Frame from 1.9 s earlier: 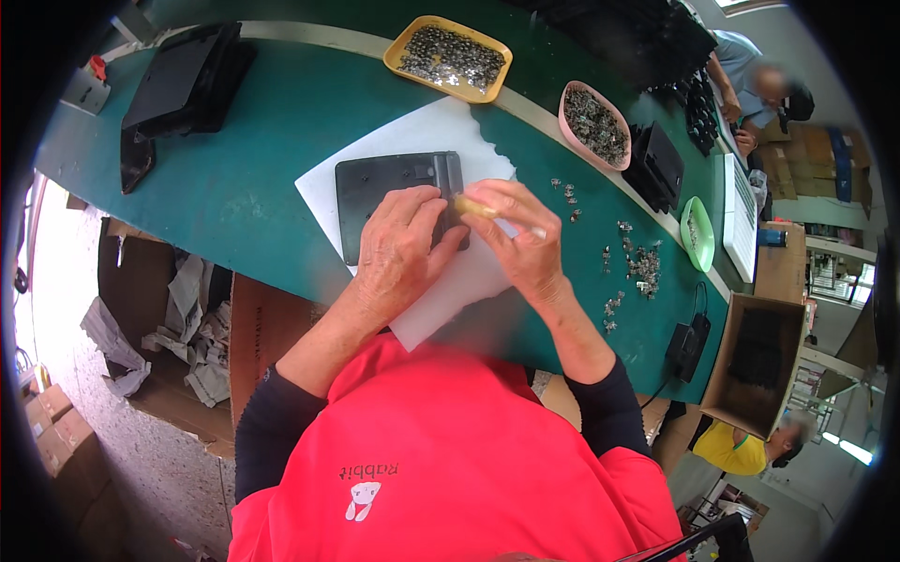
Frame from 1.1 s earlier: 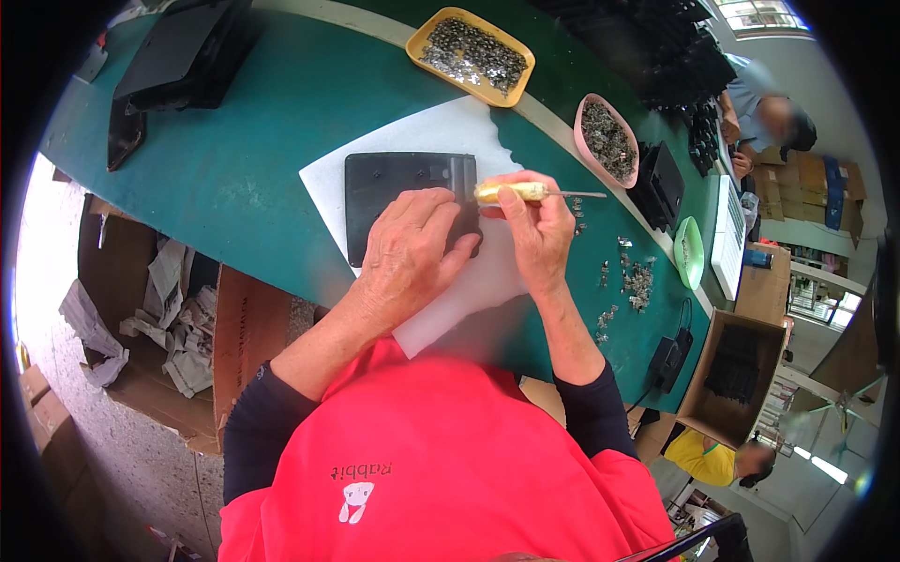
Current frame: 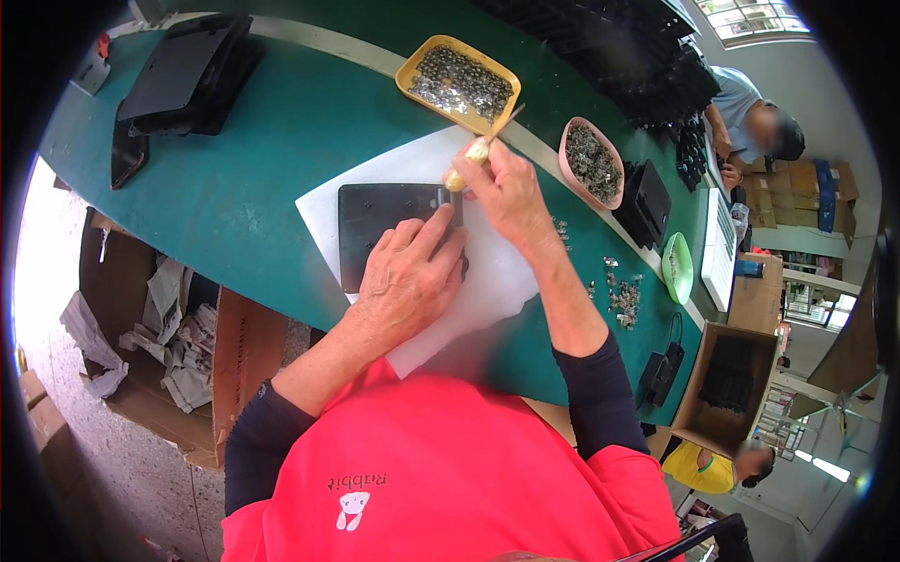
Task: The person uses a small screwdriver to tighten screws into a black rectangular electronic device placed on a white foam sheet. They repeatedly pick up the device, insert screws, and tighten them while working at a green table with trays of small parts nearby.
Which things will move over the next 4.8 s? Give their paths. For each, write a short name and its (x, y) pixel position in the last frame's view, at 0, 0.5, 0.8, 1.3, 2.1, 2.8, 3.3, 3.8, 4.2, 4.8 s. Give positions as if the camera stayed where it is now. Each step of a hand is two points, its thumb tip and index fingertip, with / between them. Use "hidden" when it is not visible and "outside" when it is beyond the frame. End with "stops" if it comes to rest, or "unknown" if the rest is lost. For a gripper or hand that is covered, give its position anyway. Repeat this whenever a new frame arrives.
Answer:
yellow-handled screwdriver: (478, 152) (492, 199) hidden hidden (660, 234) (682, 186) (654, 169) (643, 161) (679, 185) (656, 243)
black rectangular plastic device: (399, 236) (394, 222) (416, 225) (633, 178) (647, 192) (643, 186) (635, 196) (629, 188) stops
black rectangular plastic device: (179, 67) (179, 67) (179, 67) (179, 67) (179, 67) (179, 67) (175, 72) (173, 67) (221, 63) (421, 253)
left hand: (448, 266)/(459, 235) (442, 275)/(451, 237) (457, 279)/(470, 252) (456, 265)/(493, 242) (242, 187)/(244, 161) (164, 151)/(163, 128) (168, 114)/(156, 99) (184, 83)/(149, 72) (233, 113)/(215, 64) (535, 291)/(545, 248)
right hand: (455, 158)/(464, 162) (487, 178)/(470, 187) (483, 216)/(474, 237) (652, 213)/(647, 221) (670, 217)/(664, 218) (671, 204)/(677, 201) (665, 183)/(654, 167) (651, 177)/(644, 163) (677, 197)/(671, 187) (653, 249)/(657, 246)

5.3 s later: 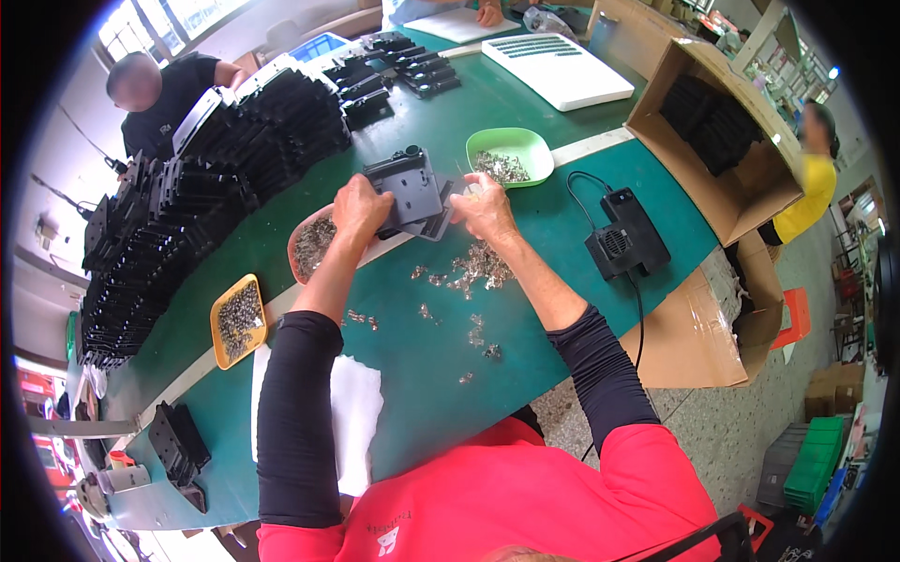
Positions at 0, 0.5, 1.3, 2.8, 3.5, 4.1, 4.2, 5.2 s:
yellow-handled screwdriver: (468, 185) (461, 185) (449, 184) (449, 155) (430, 204) (412, 255) (415, 252) (375, 336)
black rectangular plastic device: (404, 190) (399, 184) (398, 179) (419, 177) (417, 181) stops
black rectangular plastic device: (296, 433) (291, 431) (291, 431) (291, 431) (291, 431) (303, 431) (303, 433) (353, 408)
left hand: (388, 196)/(365, 191) (372, 181)/(360, 180) (369, 180)/(364, 179) (396, 181)/(384, 182) (398, 191)/(389, 194) (338, 392)/(329, 376) (333, 399)/(324, 384) (338, 430)/(314, 415)
right hand: (453, 197)/(464, 178) (451, 195)/(459, 186) (429, 199)/(439, 185) (440, 165)/(453, 174) (449, 160)/(460, 165) (424, 258)/(428, 256) (426, 254)/(430, 253) (357, 350)/(363, 346)

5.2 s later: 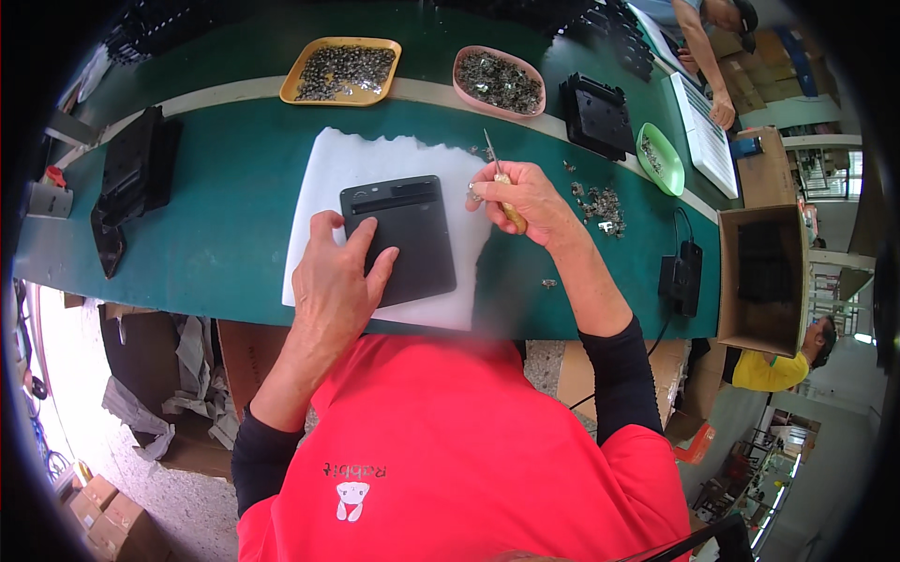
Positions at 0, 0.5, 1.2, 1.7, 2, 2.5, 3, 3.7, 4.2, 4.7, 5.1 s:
yellow-handled screwdriver: (503, 188) (471, 172) (459, 184) (464, 188) (476, 186) (448, 154) (415, 163) (411, 195) (407, 194) (402, 193) (395, 192)
left hand: (384, 251)/(366, 218) (412, 229)/(398, 191) (417, 230)/(403, 195) (417, 231)/(404, 193) (417, 231)/(404, 190) (397, 219)/(380, 179) (391, 240)/(378, 194) (388, 244)/(379, 195) (385, 237)/(366, 192) stops
right hand: (475, 187)/(476, 188) (455, 189)/(459, 194) (447, 187)/(462, 194) (446, 192)/(462, 194) (442, 187)/(457, 200) (412, 166)/(441, 181) (404, 175)/(407, 164) (433, 206)/(406, 181) (418, 199)/(415, 188) (422, 204)/(404, 185) (410, 204)/(400, 182)

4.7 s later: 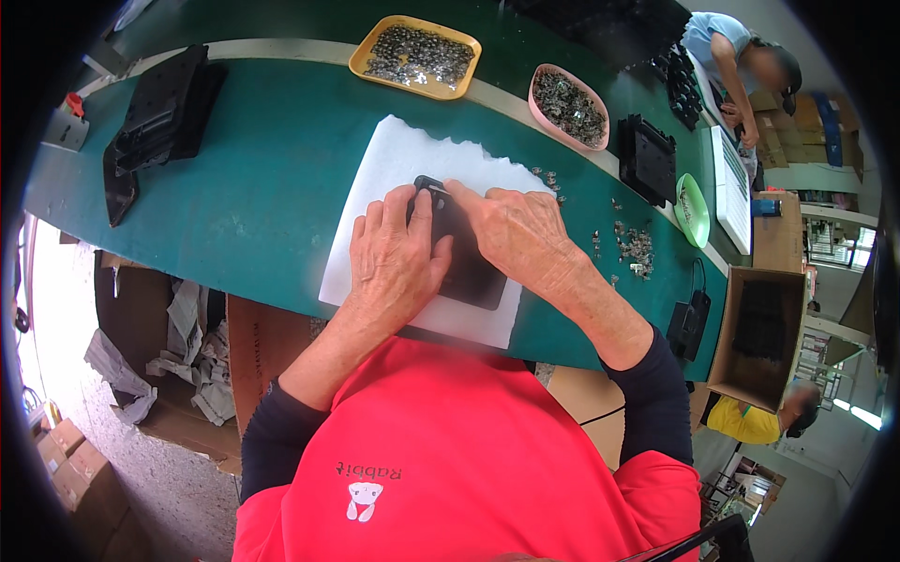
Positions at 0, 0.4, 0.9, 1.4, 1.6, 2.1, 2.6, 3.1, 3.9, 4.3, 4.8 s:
right hand: (480, 215)/(463, 190) (470, 212)/(461, 186) (460, 211)/(468, 213) (460, 210)/(468, 211) (465, 217)/(468, 213) (485, 219)/(465, 195) (475, 214)/(472, 201) (458, 201)/(467, 204) (494, 215)/(470, 196) (501, 212)/(470, 189) (497, 217)/(464, 183)

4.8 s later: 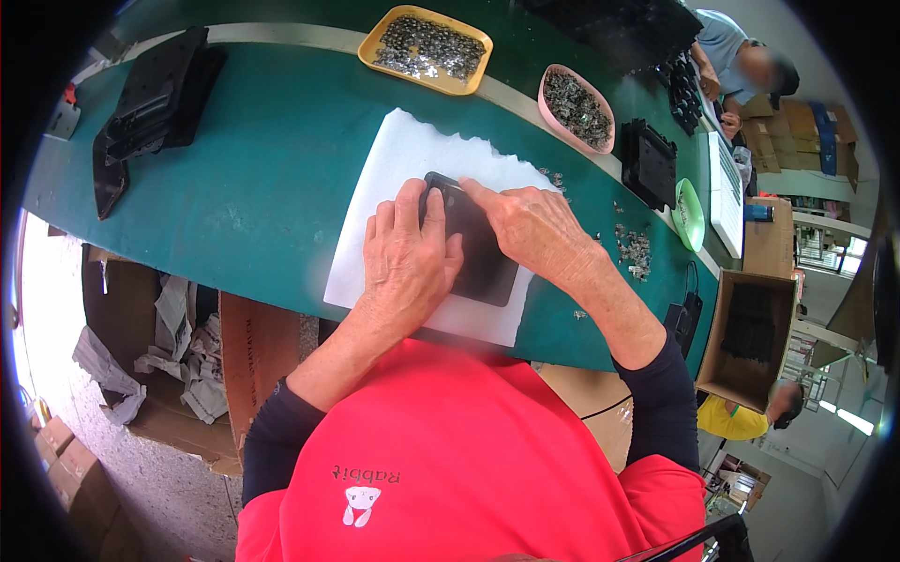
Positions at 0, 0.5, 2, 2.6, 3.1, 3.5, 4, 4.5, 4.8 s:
yellow-handled screwdriver: (467, 192) (464, 188) (500, 190) (535, 255) (566, 177) (534, 166) (545, 184) (540, 219) (540, 226)
black rectangular plastic device: (464, 240) (464, 240) (470, 249) (484, 242) stops
right hand: (503, 217)/(471, 182) (488, 212)/(475, 188) (480, 207)/(492, 199) (517, 252)/(518, 264) (554, 178)/(552, 172) (540, 172)/(541, 171) (531, 192)/(533, 186) (509, 216)/(512, 204) (508, 226)/(512, 210)

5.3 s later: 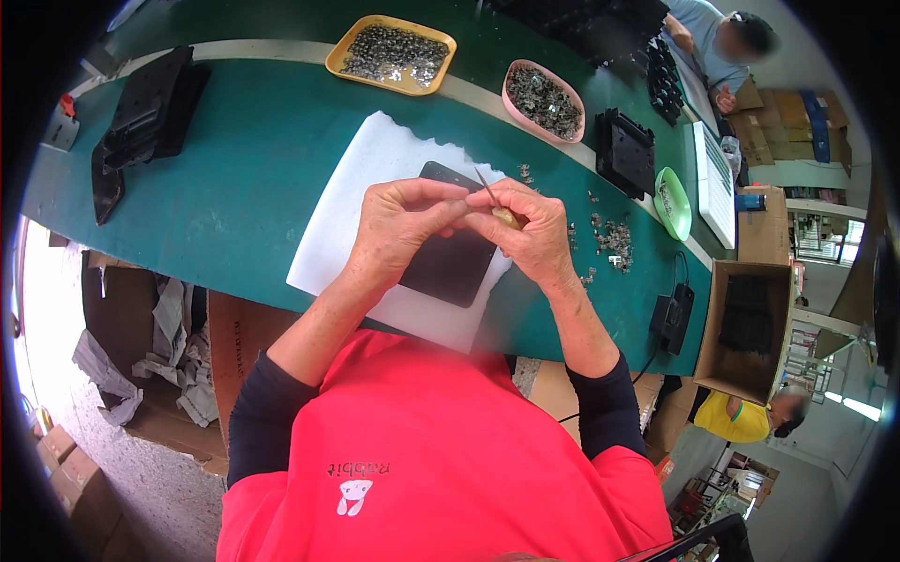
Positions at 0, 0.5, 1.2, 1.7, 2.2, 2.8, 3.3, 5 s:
yellow-handled screwdriver: (499, 209) (496, 211) (503, 203) (499, 202) (479, 199) (476, 217) (460, 223) (465, 211)
black rectangular plastic device: (450, 236) (450, 236) (450, 236) (447, 234) (448, 234) (446, 236) (439, 235) (431, 235)
left hand: (460, 203)/(464, 193) (457, 200)/(461, 189) (424, 191)/(436, 181) (426, 196)/(438, 184) (425, 196)/(437, 184) (420, 188)/(430, 180) (403, 175)/(412, 170) (405, 191)/(414, 178)
right hand: (471, 221)/(471, 199) (469, 217)/(473, 203) (485, 204)/(486, 192) (485, 205)/(490, 192) (479, 207)/(480, 192) (477, 221)/(478, 193) (474, 223)/(475, 205) (471, 219)/(469, 199)

